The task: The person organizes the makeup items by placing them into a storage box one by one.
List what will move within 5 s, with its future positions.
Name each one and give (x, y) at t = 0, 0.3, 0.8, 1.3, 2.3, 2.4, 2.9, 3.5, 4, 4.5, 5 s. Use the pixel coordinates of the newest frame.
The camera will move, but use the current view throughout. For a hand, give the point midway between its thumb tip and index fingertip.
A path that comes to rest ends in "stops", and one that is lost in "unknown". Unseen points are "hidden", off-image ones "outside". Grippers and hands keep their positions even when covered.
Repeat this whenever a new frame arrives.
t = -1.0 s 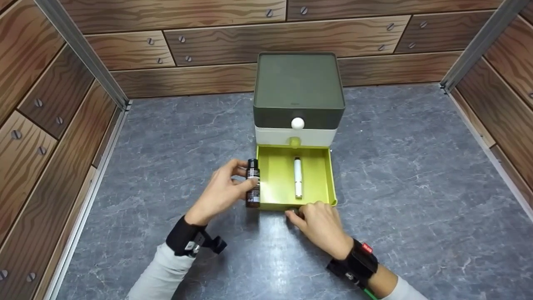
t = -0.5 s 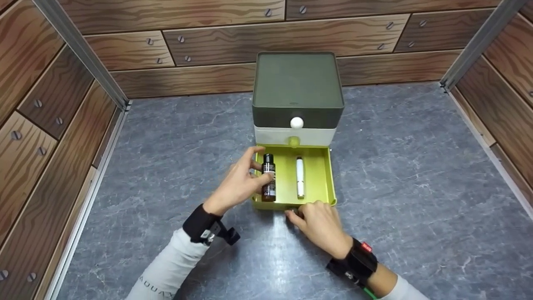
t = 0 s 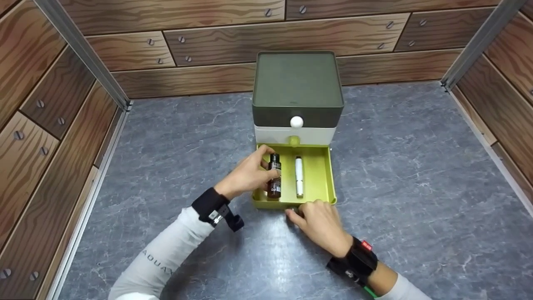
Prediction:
left hand: (285, 169) (289, 171) (289, 168) (293, 166) (294, 166) (293, 164) (286, 149) (252, 87) (271, 93) (275, 101) (275, 101)

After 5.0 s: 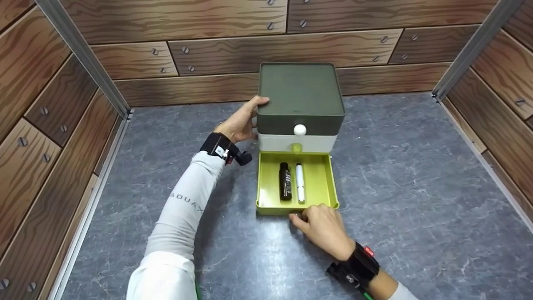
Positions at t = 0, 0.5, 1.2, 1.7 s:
lime green drawer: (297, 183) (298, 180) (297, 173) (295, 165)
right hand: (307, 226) (308, 218) (306, 202) (304, 186)

